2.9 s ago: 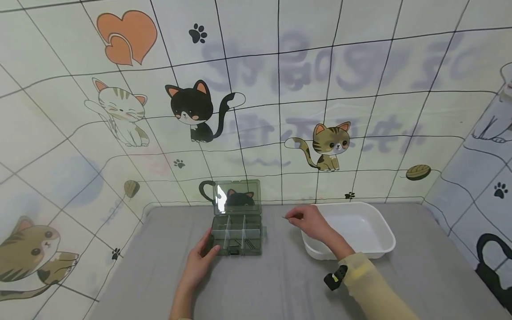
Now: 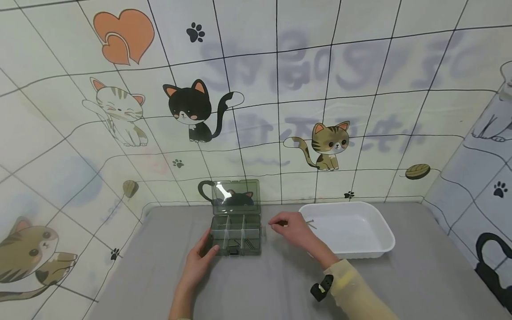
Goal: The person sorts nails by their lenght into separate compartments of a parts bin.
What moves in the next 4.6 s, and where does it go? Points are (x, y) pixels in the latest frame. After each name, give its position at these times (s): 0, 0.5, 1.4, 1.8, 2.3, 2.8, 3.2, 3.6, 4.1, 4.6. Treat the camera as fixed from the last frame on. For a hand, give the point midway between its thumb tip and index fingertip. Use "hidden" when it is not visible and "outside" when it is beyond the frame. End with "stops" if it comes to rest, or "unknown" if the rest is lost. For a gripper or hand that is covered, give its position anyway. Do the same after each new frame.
small metal nail: (310, 221) (310, 221) (310, 221) (309, 222) (310, 222) (310, 222) (311, 218) (307, 216) (297, 214) (280, 214)
right hand: (273, 226) (298, 217) (315, 217) (314, 221) (316, 225) (317, 224) (317, 220) (313, 218) (303, 215) (286, 216)

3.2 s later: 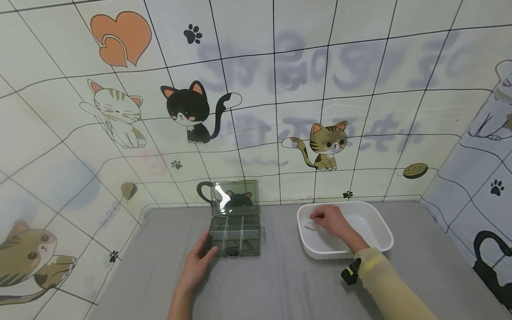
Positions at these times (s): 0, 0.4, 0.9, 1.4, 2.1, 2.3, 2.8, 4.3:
small metal nail: (310, 218) (305, 216) (296, 214) (278, 215) (252, 225) (247, 228) (229, 237) hidden
right hand: (316, 220) (312, 218) (302, 215) (284, 216) (259, 227) (253, 230) (236, 238) (294, 221)

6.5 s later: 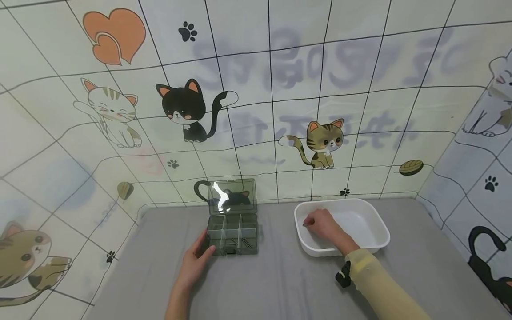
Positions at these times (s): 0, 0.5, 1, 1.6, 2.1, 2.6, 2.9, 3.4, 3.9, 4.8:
small metal nail: (306, 226) (306, 226) (305, 220) (292, 217) (266, 222) (239, 227) (232, 231) hidden hidden hidden
right hand: (309, 227) (309, 227) (310, 221) (297, 218) (270, 224) (242, 230) (235, 233) (232, 231) (237, 227) (262, 205)

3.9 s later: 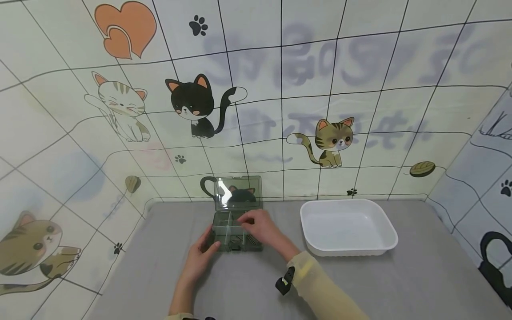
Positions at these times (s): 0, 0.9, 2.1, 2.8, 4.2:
left hand: (219, 233) (214, 218) (218, 206) (213, 201) (223, 223)
right hand: (243, 224) (268, 203) (260, 196) (262, 196) (256, 232)

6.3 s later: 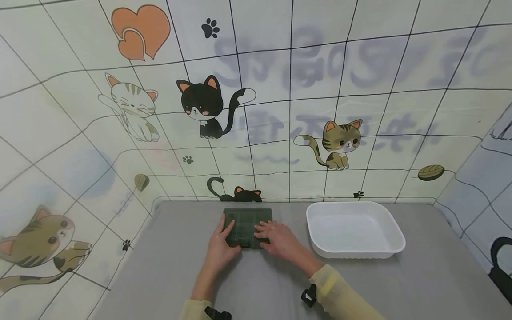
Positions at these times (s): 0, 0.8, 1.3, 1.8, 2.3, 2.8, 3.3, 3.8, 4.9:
right hand: (260, 240) (254, 243) (249, 239) stops

